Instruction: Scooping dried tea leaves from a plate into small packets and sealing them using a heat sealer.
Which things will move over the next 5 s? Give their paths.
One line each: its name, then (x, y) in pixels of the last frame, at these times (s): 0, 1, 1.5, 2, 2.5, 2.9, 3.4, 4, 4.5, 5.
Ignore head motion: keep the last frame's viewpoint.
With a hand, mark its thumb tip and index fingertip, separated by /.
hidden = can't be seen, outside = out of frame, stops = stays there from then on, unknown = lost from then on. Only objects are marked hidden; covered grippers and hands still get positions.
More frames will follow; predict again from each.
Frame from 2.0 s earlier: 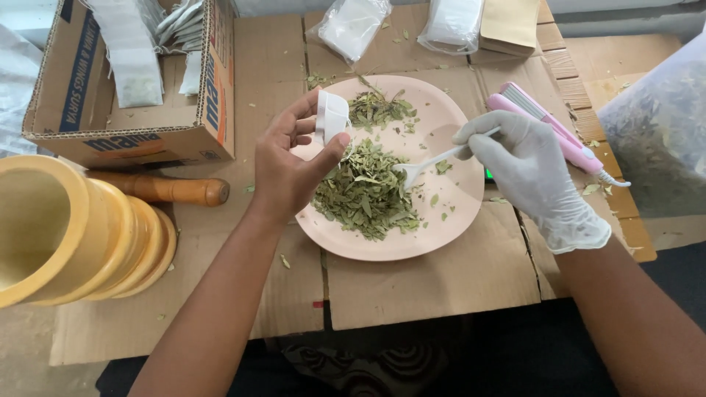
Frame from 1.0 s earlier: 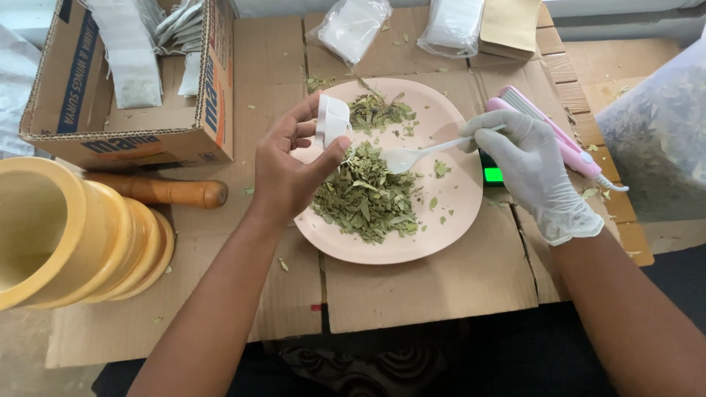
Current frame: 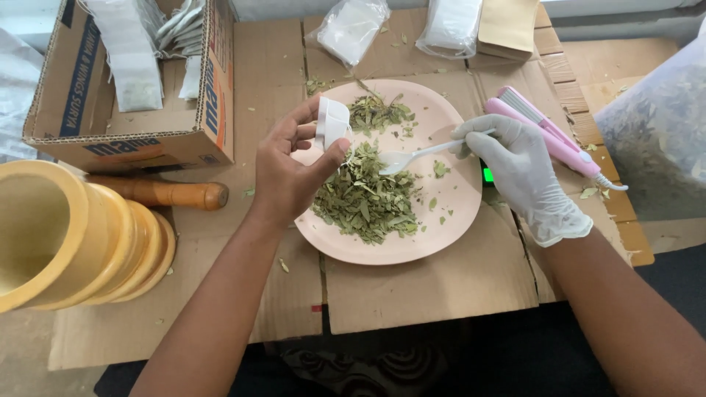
white tea bag with string: (334, 122) (333, 122) (335, 124) (332, 122) (334, 123) (333, 123) (333, 122) (331, 120) (358, 157) (358, 153)
white plastic spoon: (426, 151) (444, 105) (425, 115) (398, 134) (409, 149) (417, 129) (425, 120) (472, 154) (432, 154) (437, 150)
left hand: (347, 148)/(318, 102) (347, 148)/(319, 103) (348, 149)/(319, 102) (346, 147)/(317, 102) (346, 149)/(318, 103) (347, 148)/(318, 102) (345, 151)/(318, 105) (338, 144)/(314, 93) (362, 175)/(352, 114) (354, 176)/(343, 116)
right hand: (468, 137)/(451, 134) (486, 109)/(475, 97) (471, 125)/(459, 112) (445, 144)/(432, 131) (443, 141)/(429, 136) (471, 125)/(455, 115) (478, 127)/(463, 119) (525, 133)/(499, 140) (470, 141)/(452, 144) (478, 139)/(460, 132)

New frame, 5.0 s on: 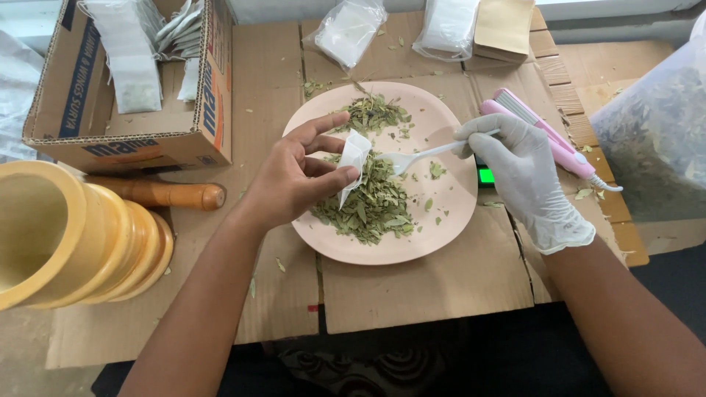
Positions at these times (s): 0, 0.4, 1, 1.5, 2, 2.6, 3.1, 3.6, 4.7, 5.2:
white tea bag with string: (354, 154) (348, 147) (349, 151) (344, 155) (347, 155) (345, 158) (345, 154) (321, 128) (311, 124) (324, 136)
white plastic spoon: (432, 151) (434, 148) (446, 128) (420, 146) (404, 153) (402, 148) (420, 142) (407, 163) (359, 183) (428, 187)
left hand: (350, 177)/(340, 118) (349, 175)/(339, 114) (354, 176)/(352, 113) (358, 172)/(351, 112) (364, 167)/(347, 114) (361, 166)/(343, 112) (359, 166)/(343, 114) (336, 143)/(313, 95) (324, 140)/(305, 94) (334, 154)/(319, 103)
right hand: (473, 140)/(456, 133) (478, 137)/(461, 132) (506, 128)/(485, 120) (475, 149)/(456, 139) (444, 169)/(432, 158) (456, 154)/(442, 144) (469, 147)/(464, 109) (471, 152)/(456, 145) (401, 188)/(386, 182) (472, 154)/(458, 169)

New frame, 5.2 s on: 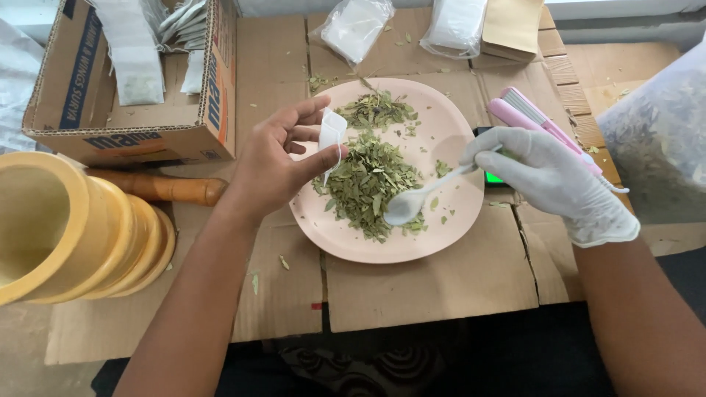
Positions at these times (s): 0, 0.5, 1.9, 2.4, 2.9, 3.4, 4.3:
white tea bag with string: (332, 132) (335, 136) (355, 158) (357, 164) (362, 169) (360, 165) (357, 160)
white plastic spoon: (435, 185) (398, 145) (475, 137) (480, 141) (444, 152) (439, 150) (449, 146)
left hand: (342, 151)/(327, 99) (346, 157)/(326, 95) (367, 180)/(354, 115) (370, 189)/(361, 122) (373, 194)/(366, 125) (365, 189)/(359, 126) (365, 184)/(355, 119)
right hand: (480, 153)/(466, 168) (446, 160)/(426, 148) (509, 119)/(529, 108) (516, 111)/(500, 106) (472, 130)/(470, 142) (471, 130)/(471, 128) (482, 123)/(483, 120)

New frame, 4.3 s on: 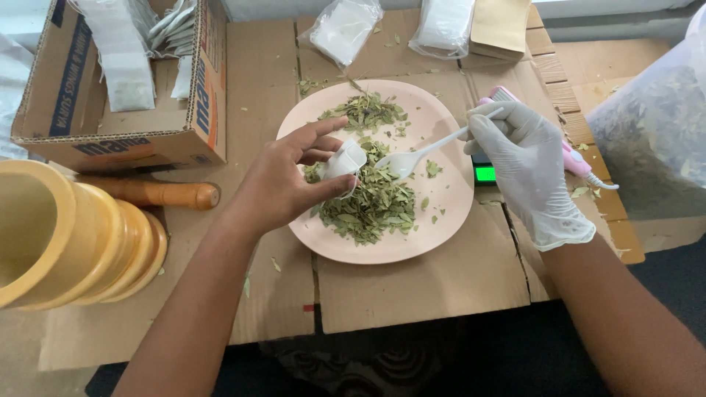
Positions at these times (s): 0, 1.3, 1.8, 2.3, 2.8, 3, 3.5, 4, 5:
white tea bag with string: (344, 161) (344, 163) (352, 166) (345, 160) (345, 154) (347, 155) (347, 161) (344, 154) (323, 125)
white plastic spoon: (437, 144) (447, 147) (423, 150) (429, 141) (446, 135) (450, 132) (436, 144) (422, 157) (419, 176)
left hand: (353, 184)/(342, 120) (355, 186)/(345, 119) (360, 186)/(353, 124) (354, 179)/(346, 118) (358, 176)/(342, 111) (362, 180)/(343, 110) (365, 183)/(356, 120) (364, 170)/(353, 120) (332, 137)/(305, 95)
right hand: (468, 122)/(469, 119) (484, 123)/(476, 124) (456, 128)/(448, 146) (470, 121)/(464, 134) (488, 105)/(483, 124) (502, 103)/(493, 119) (484, 135)/(484, 125) (460, 168)/(462, 168) (458, 152)/(451, 147)

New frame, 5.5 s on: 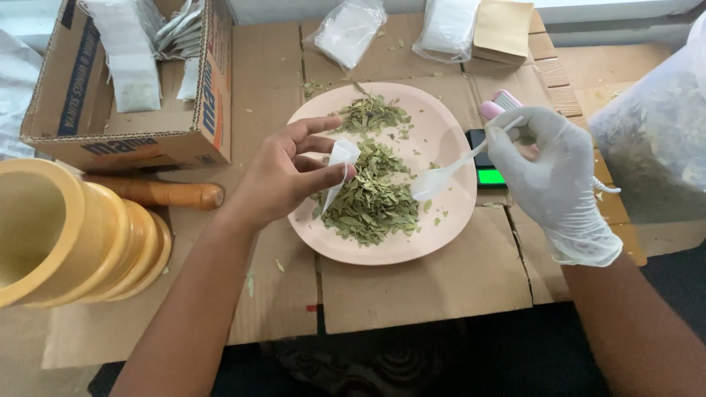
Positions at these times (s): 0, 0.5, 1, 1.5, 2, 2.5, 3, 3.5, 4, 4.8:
white tea bag with string: (341, 158) (353, 168) (345, 156) (356, 167) (351, 160) (347, 147) (347, 150) (350, 155) (347, 150) (356, 159)
white plastic spoon: (459, 162) (427, 158) (443, 146) (423, 160) (441, 146) (438, 144) (448, 151) (432, 155) (445, 146) (428, 156)
left hand: (351, 169)/(342, 121) (355, 181)/(351, 133) (353, 172)/(346, 121) (363, 183)/(360, 135) (357, 177)/(352, 124) (357, 167)/(336, 104) (356, 169)/(337, 109) (360, 174)/(343, 117) (357, 169)/(340, 111) (361, 182)/(349, 118)
right hand: (494, 129)/(489, 144) (449, 140)/(449, 136) (486, 125)/(476, 132) (449, 146)/(444, 145) (479, 126)/(470, 144) (478, 126)/(468, 140) (482, 130)/(477, 136) (463, 134)/(460, 147) (486, 130)/(470, 144) (453, 140)/(450, 135)

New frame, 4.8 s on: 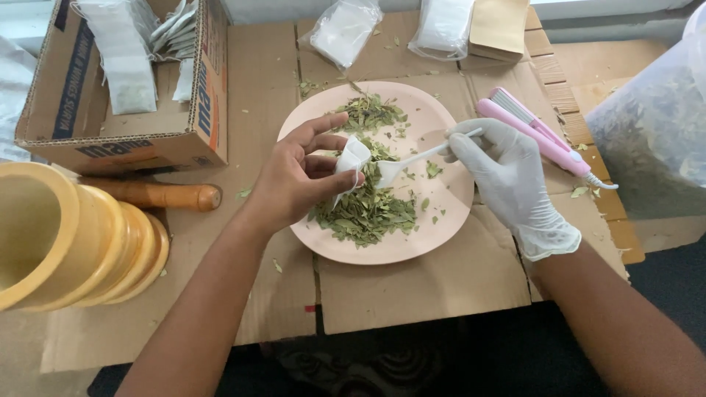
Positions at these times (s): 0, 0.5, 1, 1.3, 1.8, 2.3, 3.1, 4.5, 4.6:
white tea bag with string: (352, 159) (346, 152) (350, 156) (352, 156) (347, 153) (351, 151) (321, 128) (313, 126) (315, 127)
white plastic spoon: (424, 154) (437, 147) (457, 128) (450, 134) (425, 159) (433, 148) (418, 136) (406, 198) (410, 183)
left hand: (357, 182)/(345, 117) (358, 178)/(340, 111) (364, 176)/(345, 114) (373, 177)/(348, 112) (368, 173)/(347, 118) (367, 168)/(339, 107) (331, 141)/(295, 95) (330, 141)/(290, 87) (331, 143)/(294, 88)
right hand: (449, 138)/(446, 133) (469, 127)/(463, 123) (509, 110)/(498, 128) (502, 124)/(489, 127) (461, 169)/(465, 167) (485, 159)/(482, 155) (450, 139)/(449, 128) (434, 168)/(425, 160) (443, 155)/(434, 148)

